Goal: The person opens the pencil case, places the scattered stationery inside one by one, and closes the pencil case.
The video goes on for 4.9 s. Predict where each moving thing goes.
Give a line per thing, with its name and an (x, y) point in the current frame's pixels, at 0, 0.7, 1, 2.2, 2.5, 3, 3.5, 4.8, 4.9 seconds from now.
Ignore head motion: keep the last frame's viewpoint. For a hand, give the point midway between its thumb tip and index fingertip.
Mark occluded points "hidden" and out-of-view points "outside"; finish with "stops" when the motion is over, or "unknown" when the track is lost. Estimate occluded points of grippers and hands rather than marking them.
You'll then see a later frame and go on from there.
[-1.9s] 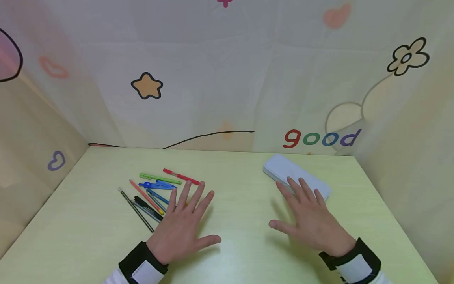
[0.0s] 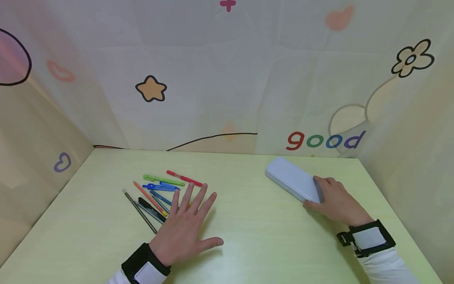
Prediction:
pale blue pencil case: (297, 180) (286, 186) (280, 189) (255, 207) (252, 211) stops
right hand: (306, 188) (297, 191) (293, 194) (273, 207) (269, 209) (267, 212) (267, 211) (271, 208) (271, 208)

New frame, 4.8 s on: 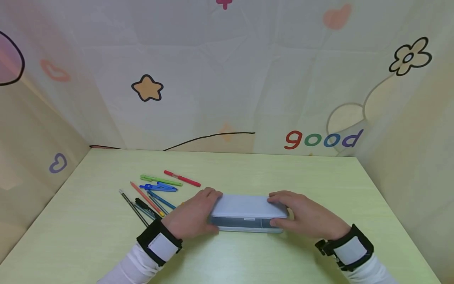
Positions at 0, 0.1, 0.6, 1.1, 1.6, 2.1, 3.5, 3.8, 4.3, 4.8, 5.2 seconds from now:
pale blue pencil case: (248, 213) (248, 213) (248, 213) (248, 212) (248, 207) (247, 203) stops
left hand: (225, 208) (224, 207) (220, 203) (216, 210) (218, 211) (219, 213) stops
right hand: (269, 208) (269, 207) (272, 204) (275, 195) (278, 182) (279, 174) (277, 179) (279, 182) (281, 193) (280, 207) (280, 207)

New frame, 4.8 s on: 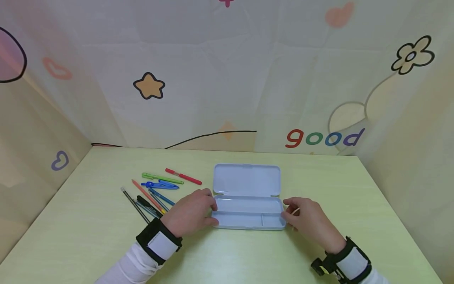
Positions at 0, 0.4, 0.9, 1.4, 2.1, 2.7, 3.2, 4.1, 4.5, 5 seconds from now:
black pencil: (138, 209) (138, 209) (138, 209) (138, 209) (138, 209) (138, 209) (136, 213) (137, 216) (139, 216) (151, 210)
left hand: (220, 214) (220, 214) (219, 212) (203, 201) (165, 195) (143, 199) (142, 204) (141, 209) (141, 208) (147, 206)

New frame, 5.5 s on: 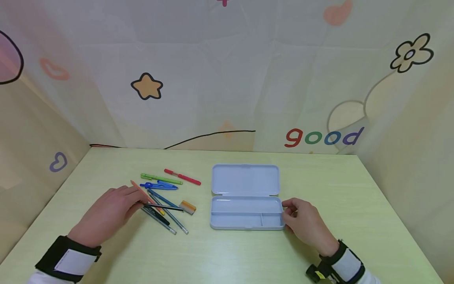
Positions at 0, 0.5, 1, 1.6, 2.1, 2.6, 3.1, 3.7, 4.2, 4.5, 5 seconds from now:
black pencil: (159, 207) (170, 200) (184, 196) (203, 192) (217, 188) (231, 187) (242, 190) (248, 194) (249, 199) (248, 200) (250, 202)
left hand: (155, 201) (163, 198) (175, 196) (192, 191) (205, 188) (220, 188) (232, 189) (241, 193) (243, 196) stops

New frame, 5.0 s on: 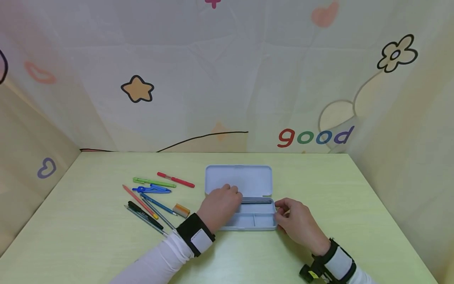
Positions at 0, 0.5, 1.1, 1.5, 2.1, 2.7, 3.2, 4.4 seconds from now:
light blue patterned pencil: (146, 221) (146, 221) (146, 221) (146, 221) (146, 221) (146, 221) (146, 221) (150, 235)
left hand: (238, 198) (238, 199) (235, 197) (228, 193) (212, 193) (179, 196) (152, 203) (149, 220)

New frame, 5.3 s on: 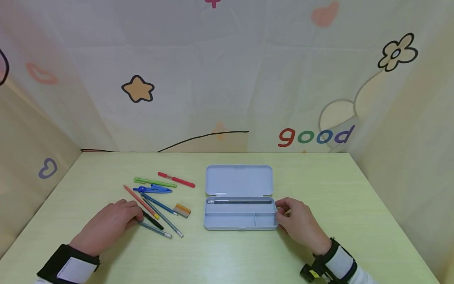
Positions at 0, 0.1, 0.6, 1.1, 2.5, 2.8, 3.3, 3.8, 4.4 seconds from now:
light blue patterned pencil: (147, 226) (147, 226) (151, 225) (160, 221) (193, 206) (200, 203) (212, 200) (223, 198) (237, 197)
left hand: (149, 218) (149, 218) (150, 216) (158, 214) (182, 204) (187, 202) (197, 200) (209, 198) (223, 194)

